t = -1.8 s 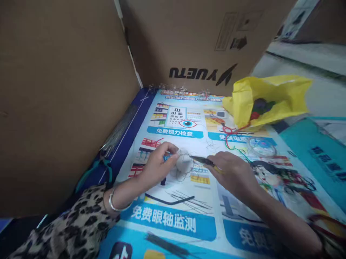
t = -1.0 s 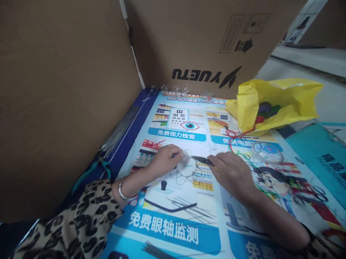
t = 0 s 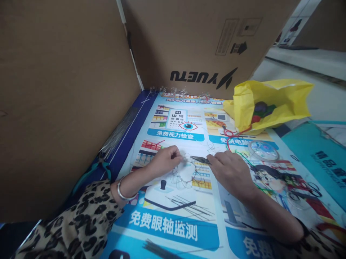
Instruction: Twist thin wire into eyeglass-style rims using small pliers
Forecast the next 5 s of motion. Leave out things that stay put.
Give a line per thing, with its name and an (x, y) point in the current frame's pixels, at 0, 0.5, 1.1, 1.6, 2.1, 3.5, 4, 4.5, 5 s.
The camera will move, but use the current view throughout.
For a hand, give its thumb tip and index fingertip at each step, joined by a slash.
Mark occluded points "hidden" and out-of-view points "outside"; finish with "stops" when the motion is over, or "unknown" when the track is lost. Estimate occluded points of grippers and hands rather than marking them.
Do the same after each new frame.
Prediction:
small yellow-handled pliers: (206, 161) (207, 160) (207, 162) (207, 162) (207, 161) (203, 165) (205, 163) (199, 165) (200, 166)
left hand: (181, 158)/(178, 160) (180, 163)/(180, 159) (179, 162)/(180, 161) (180, 163)/(181, 161) (180, 163)/(180, 161) (187, 161)/(185, 167) (177, 161)/(175, 154) (177, 157)/(175, 162) (180, 163)/(180, 161)
right hand: (212, 161)/(210, 160) (215, 161)/(211, 158) (209, 163)/(209, 160) (214, 161)/(210, 159) (210, 162)/(210, 160) (201, 170)/(200, 168) (204, 165)/(202, 162) (202, 167)/(199, 164) (202, 167)/(198, 164)

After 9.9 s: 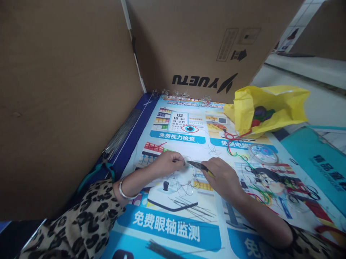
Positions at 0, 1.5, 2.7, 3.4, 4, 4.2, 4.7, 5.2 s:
small yellow-handled pliers: (202, 167) (201, 168) (201, 170) (201, 171) (205, 171) (214, 167) (210, 170) (210, 170)
left hand: (182, 165)/(184, 168) (182, 164)/(184, 170) (183, 166)/(182, 171) (183, 167)/(182, 173) (182, 166)/(183, 171) (182, 166)/(182, 171) (182, 168)/(182, 172) (182, 170)/(182, 176)
right hand: (204, 169)/(201, 167) (207, 169)/(203, 163) (209, 170)/(204, 165) (208, 172)/(203, 166) (211, 171)/(208, 170) (218, 168)/(215, 163) (217, 169)/(212, 167) (223, 168)/(213, 164)

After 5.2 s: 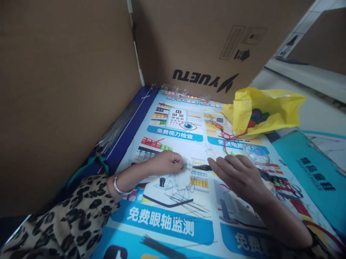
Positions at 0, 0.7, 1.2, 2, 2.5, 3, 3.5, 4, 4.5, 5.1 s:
small yellow-handled pliers: (208, 168) (215, 167) (208, 168) (209, 166) (200, 169) (199, 170) (203, 174) (201, 168) (200, 170) (199, 171)
right hand: (220, 166)/(210, 162) (223, 167)/(216, 162) (217, 169)/(211, 165) (212, 170)/(208, 164) (207, 171)/(203, 166) (207, 172)/(201, 166) (208, 174)/(204, 168) (208, 168)/(203, 164) (208, 171)/(203, 165) (209, 172)/(202, 166)

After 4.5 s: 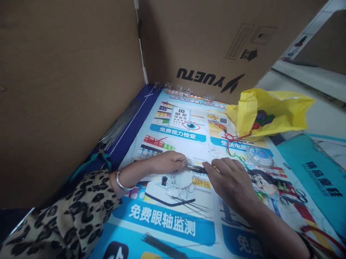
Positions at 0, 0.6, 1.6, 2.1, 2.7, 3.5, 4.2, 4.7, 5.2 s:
small yellow-handled pliers: (202, 170) (202, 171) (201, 174) (201, 173) (212, 168) stops
thin looped wire frame: (183, 181) (183, 181) (182, 183) (181, 184) (183, 181) (183, 180) (184, 180) (189, 179) (191, 181)
right hand: (211, 171)/(206, 166) (211, 172)/(205, 167) (212, 175)/(206, 173) (208, 173)/(205, 174) (212, 170)/(214, 167) (214, 169)/(214, 169) (219, 174)/(216, 175) (221, 172)/(219, 174) (220, 172)/(219, 175)

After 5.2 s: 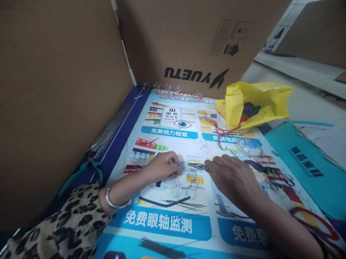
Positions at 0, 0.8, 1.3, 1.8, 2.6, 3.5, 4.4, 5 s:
left hand: (177, 168)/(178, 167) (187, 165)/(189, 162) (182, 169)/(189, 165) (186, 167)/(187, 164) (181, 166)/(185, 162) (181, 166)/(189, 163) (187, 162)/(186, 165) (186, 163)/(184, 164)
right hand: (211, 168)/(211, 170) (212, 166)/(209, 168) (212, 166)/(207, 165) (210, 168)/(206, 164) (204, 169)/(204, 167) (206, 168)/(206, 169) (203, 170)/(203, 172) (202, 170)/(202, 172)

